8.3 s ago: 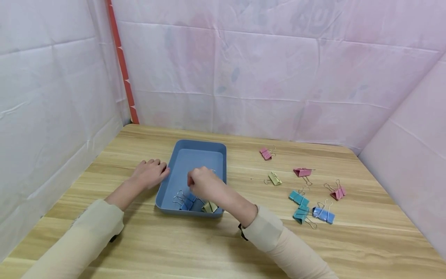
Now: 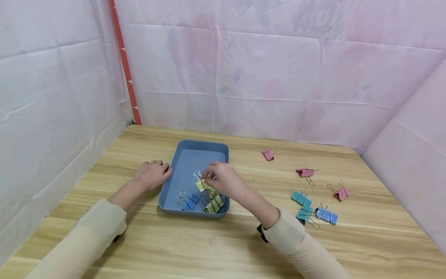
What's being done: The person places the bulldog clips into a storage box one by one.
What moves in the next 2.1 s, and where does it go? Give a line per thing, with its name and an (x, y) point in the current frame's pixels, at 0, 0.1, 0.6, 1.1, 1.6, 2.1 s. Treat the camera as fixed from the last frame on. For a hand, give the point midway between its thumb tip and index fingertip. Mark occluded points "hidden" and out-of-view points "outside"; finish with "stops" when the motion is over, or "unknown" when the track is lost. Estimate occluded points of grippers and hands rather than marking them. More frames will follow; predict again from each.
yellow bulldog clip: hidden (199, 189) (196, 198) (198, 203) stops

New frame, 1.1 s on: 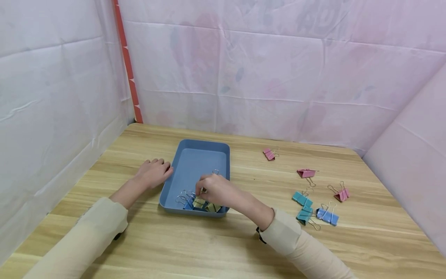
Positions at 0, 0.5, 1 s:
right hand: (205, 199) (208, 194) (218, 187)

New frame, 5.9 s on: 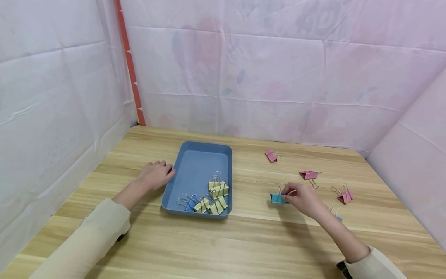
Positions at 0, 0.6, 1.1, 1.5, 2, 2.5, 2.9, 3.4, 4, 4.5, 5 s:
teal bulldog clip: (278, 198) (270, 195) (263, 192) (258, 189) (248, 187) (233, 189) (223, 188) (211, 180) (196, 184) (193, 189) (195, 189)
right hand: (291, 199) (283, 195) (276, 192) (271, 189) (261, 186) (246, 189) (235, 187) (221, 179) (206, 181) stops

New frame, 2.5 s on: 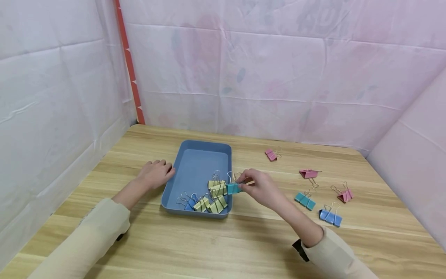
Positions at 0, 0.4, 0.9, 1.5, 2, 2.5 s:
teal bulldog clip: (233, 188) (222, 187) (211, 180) (196, 183) (193, 188) (195, 188)
right hand: (246, 188) (235, 186) (221, 178) (206, 180) stops

